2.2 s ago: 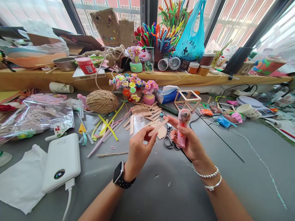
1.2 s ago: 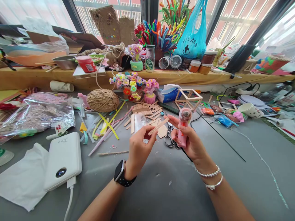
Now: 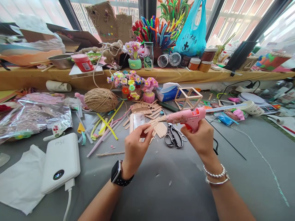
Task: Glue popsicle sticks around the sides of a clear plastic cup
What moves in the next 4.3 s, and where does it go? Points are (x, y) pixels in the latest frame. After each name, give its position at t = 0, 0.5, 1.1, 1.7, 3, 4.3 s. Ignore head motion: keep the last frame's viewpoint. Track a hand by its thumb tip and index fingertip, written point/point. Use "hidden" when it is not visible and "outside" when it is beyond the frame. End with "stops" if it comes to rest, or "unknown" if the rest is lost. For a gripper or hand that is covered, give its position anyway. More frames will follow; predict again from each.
right hand: (185, 125)/(191, 129) (184, 126)/(188, 128) (185, 126)/(189, 128) (187, 125)/(190, 127) (189, 124)/(191, 121) (190, 122)/(192, 123)

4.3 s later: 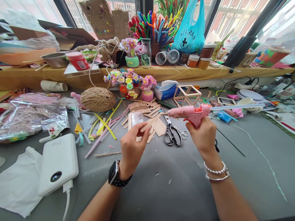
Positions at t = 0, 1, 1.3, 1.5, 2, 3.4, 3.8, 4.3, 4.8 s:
pink hot glue gun: (192, 114) (195, 112) (194, 112) (194, 112) (195, 112) (198, 116) (199, 118) stops
wooden popsicle stick: (150, 123) (151, 122) (151, 122) (151, 123) (152, 122) (151, 120) (153, 122) (162, 127) (164, 128)
left hand: (149, 129)/(147, 125) (149, 128)/(147, 125) (149, 129)/(147, 125) (149, 129)/(147, 125) (149, 129)/(148, 125) (148, 128)/(147, 124) (150, 129)/(148, 125) (158, 132)/(157, 130) (158, 133)/(159, 131)
right hand: (189, 120)/(192, 122) (192, 120)/(193, 121) (192, 120)/(195, 123) (191, 121)/(195, 123) (192, 120)/(194, 122) (194, 116)/(198, 123) (187, 115)/(187, 116) (178, 124)/(173, 122) (178, 123)/(175, 123)

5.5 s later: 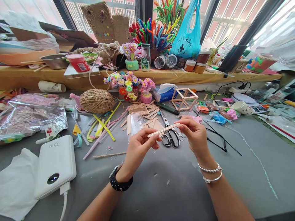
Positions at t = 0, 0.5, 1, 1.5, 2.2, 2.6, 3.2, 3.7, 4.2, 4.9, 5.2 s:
wooden popsicle stick: (164, 130) (164, 131) (164, 131) (166, 133) (166, 133) (167, 133) (166, 140) (173, 151) (175, 156) stops
left hand: (159, 134)/(159, 133) (160, 135)/(159, 135) (161, 137)/(159, 136) (163, 141)/(161, 140) (162, 141)/(161, 141) (163, 141)/(163, 142) (166, 152)/(168, 156) (173, 159)/(175, 165) (173, 163)/(176, 168) (175, 165)/(176, 172) (175, 166)/(176, 172)
right hand: (177, 125)/(176, 124) (177, 125)/(176, 124) (176, 126)/(175, 124) (175, 128)/(173, 126) (173, 129)/(171, 127) (173, 129)/(171, 125) (184, 126)/(173, 123) (189, 137)/(176, 131) (188, 137)/(181, 139) stops

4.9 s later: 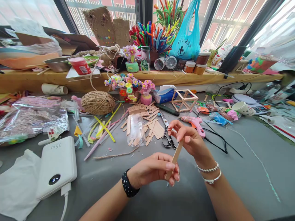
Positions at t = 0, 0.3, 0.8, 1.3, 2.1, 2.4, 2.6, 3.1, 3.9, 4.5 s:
wooden popsicle stick: (174, 160) (175, 159) (175, 161) (175, 161) (175, 162) (175, 163) (175, 162) (176, 159) (171, 155) (173, 152)
clear plastic cup: (135, 130) (135, 130) (135, 130) (135, 130) (135, 130) (135, 130) (135, 130) (135, 130) (136, 129) (145, 128)
left hand: (174, 167)/(176, 173) (174, 167)/(175, 174) (173, 168)/(176, 176) (174, 169)/(175, 177) (174, 170)/(176, 178) (175, 171)/(178, 179) (174, 171)/(178, 177) (163, 146)/(172, 150) (142, 131)/(135, 129) (145, 135)/(143, 124)
right hand: (186, 139)/(179, 142) (186, 139)/(179, 142) (187, 142)/(180, 144) (188, 145)/(180, 143) (186, 145)/(180, 146) (186, 146)/(181, 146) (186, 146)/(181, 146) (186, 144)/(182, 144) (180, 144)/(176, 143) (182, 139)/(178, 139)

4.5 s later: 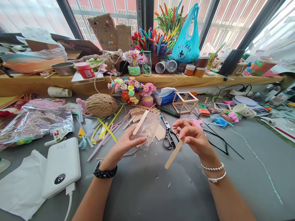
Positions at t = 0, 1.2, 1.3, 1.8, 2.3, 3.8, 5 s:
wooden popsicle stick: (175, 153) (171, 139) (171, 138) (169, 137) (168, 138) (168, 135) (163, 132)
clear plastic cup: (147, 129) (166, 147) (166, 146) (166, 146) (164, 144) (163, 140) (163, 135)
left hand: (147, 136)/(145, 126) (162, 148)/(159, 138) (163, 149)/(159, 138) (163, 149)/(158, 137) (160, 146)/(155, 134) (156, 143)/(151, 131) (159, 139)/(154, 130)
right hand: (183, 140)/(180, 140) (183, 130)/(181, 128) (183, 130)/(180, 128) (182, 129)/(180, 128) (182, 130)/(180, 128) (180, 130)/(180, 123) (170, 127)/(170, 118)

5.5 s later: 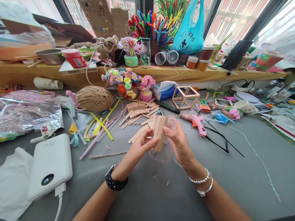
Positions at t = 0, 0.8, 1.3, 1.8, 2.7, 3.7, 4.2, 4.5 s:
wooden popsicle stick: (161, 134) (163, 136) (162, 137) (162, 139) (161, 142) stops
left hand: (158, 136)/(159, 129) (161, 139)/(159, 133) (162, 141)/(159, 133) (164, 143)/(159, 136) (162, 140)/(158, 136) stops
right hand: (166, 128)/(169, 116) (165, 127)/(169, 117) (163, 129)/(168, 117) (164, 128)/(167, 117) (163, 129)/(165, 118) (162, 131)/(165, 118) (162, 131)/(164, 118) (162, 134)/(168, 114)

